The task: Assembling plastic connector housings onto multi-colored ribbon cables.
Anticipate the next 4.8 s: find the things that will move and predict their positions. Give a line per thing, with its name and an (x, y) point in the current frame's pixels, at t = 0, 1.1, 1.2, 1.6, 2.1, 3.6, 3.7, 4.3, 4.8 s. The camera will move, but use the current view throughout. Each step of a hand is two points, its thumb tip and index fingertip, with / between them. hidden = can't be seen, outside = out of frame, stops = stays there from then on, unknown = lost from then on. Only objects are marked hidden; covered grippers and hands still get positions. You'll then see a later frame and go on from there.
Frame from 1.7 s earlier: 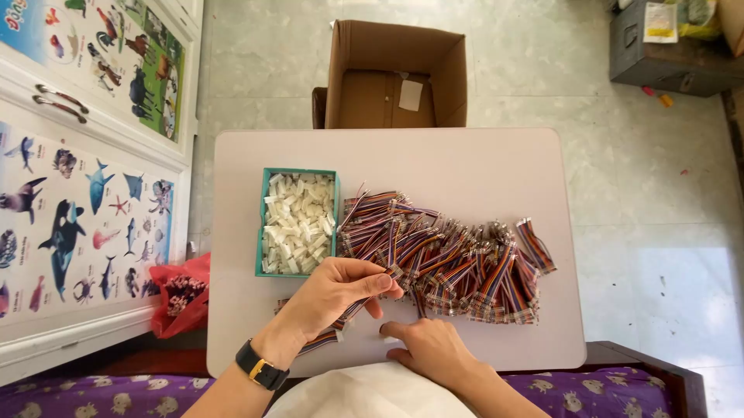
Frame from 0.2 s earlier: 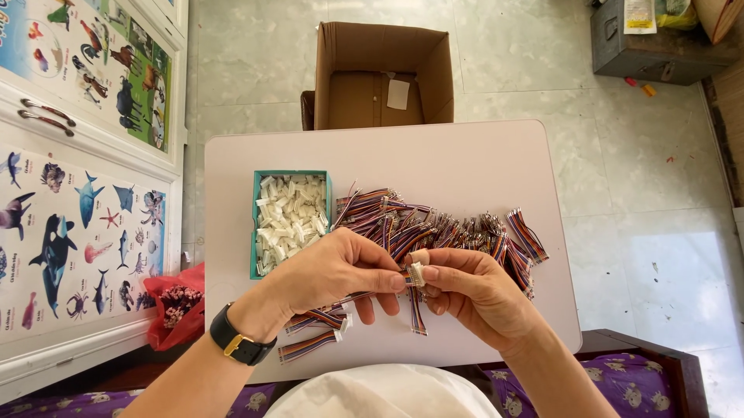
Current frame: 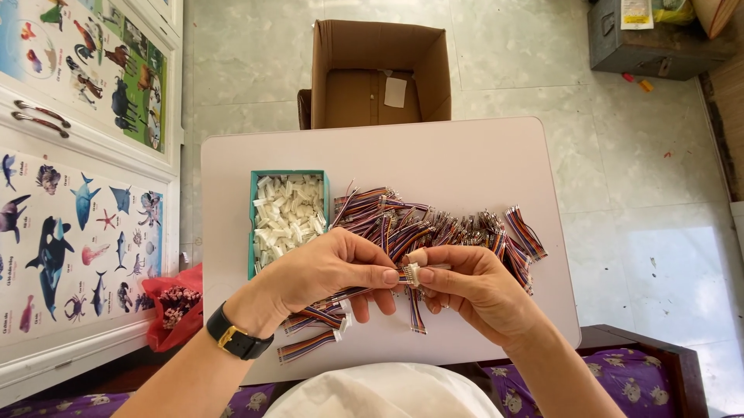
multi-colored ribbon cable: (360, 291) (378, 279) (383, 274) (382, 276) (380, 271) hidden hidden hidden hidden
white plastic connector housing: (412, 275) (412, 268) (407, 271) (399, 274) (397, 272) hidden hidden hidden hidden
multi-colored ribbon cable: hidden hidden hidden hidden hidden (415, 238) (414, 239) (397, 283) (384, 279)
left hand: (395, 278)/(397, 291) (395, 281)/(411, 288) (396, 279)/(392, 294) (388, 278)/(380, 296) (383, 276)/(371, 294) (423, 261)/(435, 253) (424, 256)/(435, 251) (423, 260)/(429, 268) (405, 274)/(416, 277)
right hand: (426, 273)/(411, 262) (417, 270)/(412, 262) (415, 273)/(408, 264) (404, 275)/(396, 267) (398, 277)/(393, 267) (430, 268)/(432, 277) (425, 273)/(425, 277) (426, 238)/(417, 239) (443, 252)/(421, 220)

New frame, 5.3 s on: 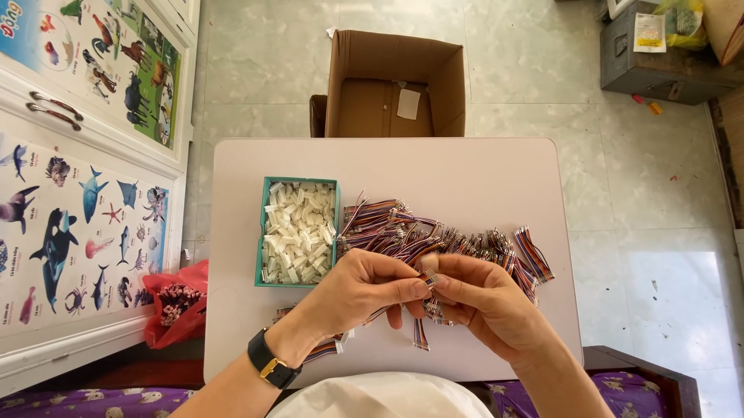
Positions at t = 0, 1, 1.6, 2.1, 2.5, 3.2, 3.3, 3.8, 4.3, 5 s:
multi-colored ribbon cable: (385, 308) (373, 309) (375, 307) (406, 279) (404, 281) (415, 271) (417, 269) (414, 277) hidden hidden
multi-colored ribbon cable: (418, 327) (418, 327) (418, 327) (418, 327) (418, 327) (418, 327) (418, 327) (418, 327) (421, 324) (428, 283)
left hand: (420, 288)/(429, 291) (416, 299)/(411, 311) (420, 300)/(413, 311) (419, 292)/(411, 306) (406, 290)/(400, 306) (407, 280)/(407, 275) (407, 273)/(410, 268) (407, 284)/(412, 273) (358, 322)/(354, 320) (429, 296)/(426, 299)
right hand: (442, 284)/(427, 265) (443, 288)/(427, 279) (438, 292)/(430, 282) (428, 283)/(423, 276) (424, 289)/(420, 280) (434, 273)/(429, 264) (435, 270)/(429, 261) (428, 274)/(422, 268) (419, 343)/(429, 343) (447, 304)/(441, 330)

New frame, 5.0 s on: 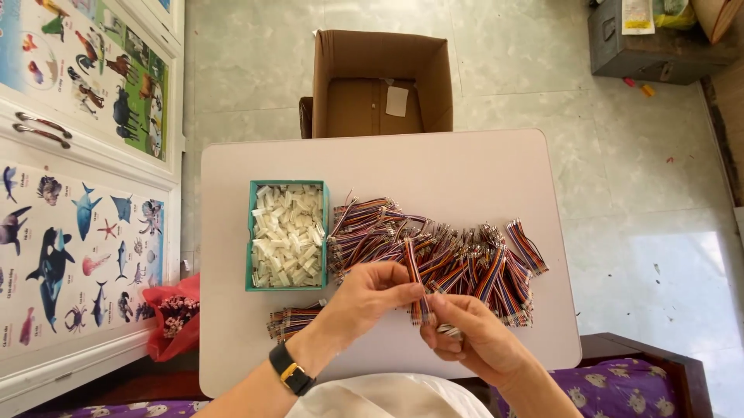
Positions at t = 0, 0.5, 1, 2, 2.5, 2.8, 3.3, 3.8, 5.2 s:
multi-colored ribbon cable: (415, 279) (411, 260) (407, 285) (373, 311) (386, 297) (387, 294) (392, 312) (381, 312) (365, 309)
white plastic connector housing: hidden hidden hidden (425, 274) (416, 281) (419, 300) (425, 304) (421, 289) (422, 287)
left hand: (418, 292)/(415, 295) (412, 242)/(424, 240) (424, 273)/(438, 268) (400, 295)/(410, 297) (406, 296)/(416, 296) (408, 295)/(422, 287) (412, 317)/(418, 320) (410, 310)/(413, 314) (404, 299)/(405, 308)
right hand: (437, 298)/(433, 325) (418, 290)/(416, 309) (459, 266)/(442, 261) (434, 271)/(417, 261) (428, 281)/(405, 273) (423, 287)/(407, 282) (425, 304)/(410, 288) (433, 285)/(416, 272) (435, 285)/(420, 272)

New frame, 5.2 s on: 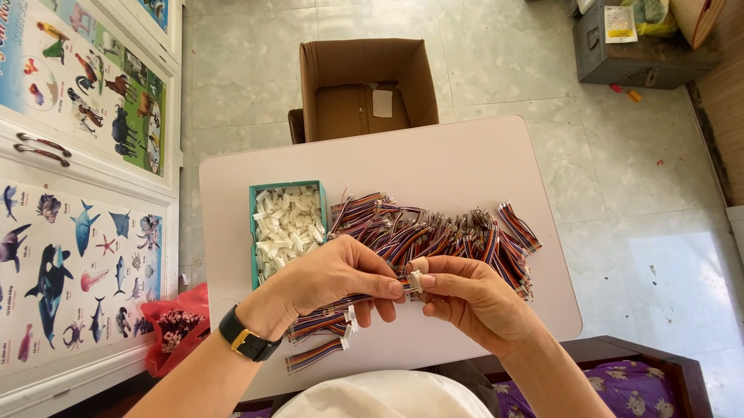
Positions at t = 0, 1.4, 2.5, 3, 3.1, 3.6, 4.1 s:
multi-colored ribbon cable: (358, 298) (356, 303) (387, 283) (389, 280) (388, 280) (383, 277) (384, 292)
white plastic connector housing: (416, 281) (408, 284) (405, 279) (408, 277) (406, 279) (404, 275) (394, 288)
left hand: (397, 290)/(399, 300) (395, 291)/(395, 301) (399, 292)/(391, 310) (394, 287)/(387, 303) (392, 289)/(385, 307) (388, 286)/(378, 293) (382, 300)/(378, 313)
right hand: (429, 277)/(414, 266) (414, 288)/(408, 273) (412, 284)/(404, 272) (413, 282)/(406, 272) (409, 285)/(405, 276) (410, 280)/(405, 271) (398, 296)/(392, 286)

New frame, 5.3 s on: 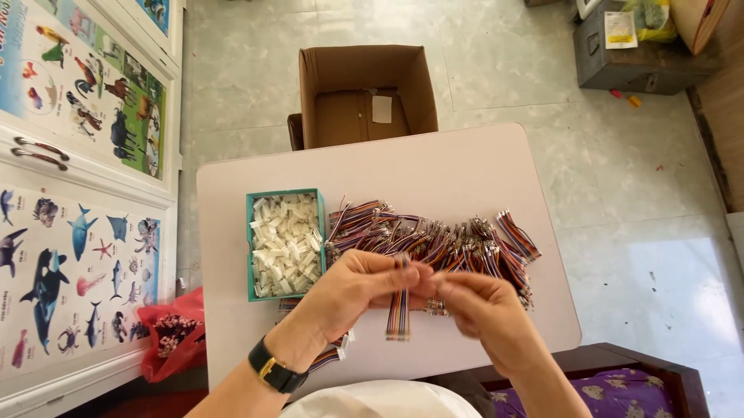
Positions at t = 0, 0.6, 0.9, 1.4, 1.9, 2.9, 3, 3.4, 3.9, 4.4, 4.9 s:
multi-colored ribbon cable: (400, 297) (374, 309) (372, 328) (375, 320) (353, 320) (389, 298) (391, 296) (392, 294) (389, 290) (403, 283) (404, 283)
white plastic connector housing: hidden (426, 279) (424, 285) (414, 300) (413, 302) (408, 293) (409, 293) (407, 289) (404, 290) (417, 282) (413, 282)
left hand: (413, 274)/(427, 269) (400, 284)/(414, 284) (404, 312)/(417, 310) (403, 312)/(411, 317) (396, 310)/(395, 321) (398, 303)/(395, 317) (400, 305)/(397, 319) (397, 300)/(391, 317) (389, 296)/(382, 315) (394, 289)/(392, 292) (396, 296)/(396, 296)
right hand: (446, 288)/(432, 284) (436, 290)/(417, 258) (426, 288)/(412, 269) (419, 295)/(406, 288) (423, 301)/(409, 290) (412, 298)/(407, 287) (413, 299)/(407, 286) (412, 297)/(407, 286) (405, 298)/(400, 286) (424, 285)/(417, 275) (421, 284)/(414, 277)

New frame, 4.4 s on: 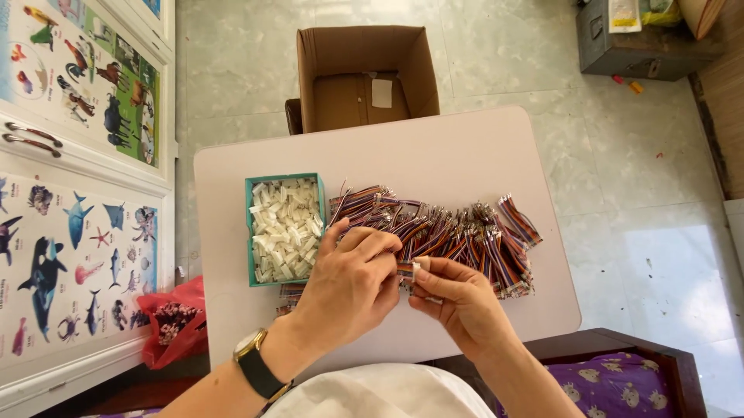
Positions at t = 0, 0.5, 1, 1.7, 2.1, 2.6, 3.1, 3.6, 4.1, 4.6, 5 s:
multi-colored ribbon cable: (402, 272) (403, 272) (317, 291) hidden hidden hidden hidden hidden hidden hidden hidden
white plastic connector housing: (416, 271) (412, 271) (332, 287) hidden hidden hidden hidden hidden hidden hidden hidden
multi-colored ribbon cable: hidden hidden (513, 270) (431, 255) (405, 270) (403, 309) (381, 316) (385, 311) (365, 316) (366, 316) (370, 310)
white plastic connector housing: hidden hidden hidden hidden hidden hidden (426, 282) (420, 294) (426, 298) (421, 294) (416, 294)
left hand: (393, 277)/(391, 280) (395, 284)/(395, 284) (320, 307)/(313, 305) (437, 266)/(441, 269) (405, 243)/(421, 239) (430, 287)/(438, 297) (410, 304)/(417, 316) (411, 305)/(416, 317) (408, 307)/(408, 324) (408, 309)/(401, 322) (406, 306)/(401, 315)
right hand: (423, 273)/(416, 264) (420, 273)/(413, 266) (495, 279)/(511, 278) (443, 288)/(433, 295) (414, 308)/(403, 308) (435, 270)/(424, 269) (435, 285)/(426, 267) (430, 298)/(417, 291) (435, 295)/(424, 284) (432, 291)/(419, 284) (428, 294)/(417, 288)

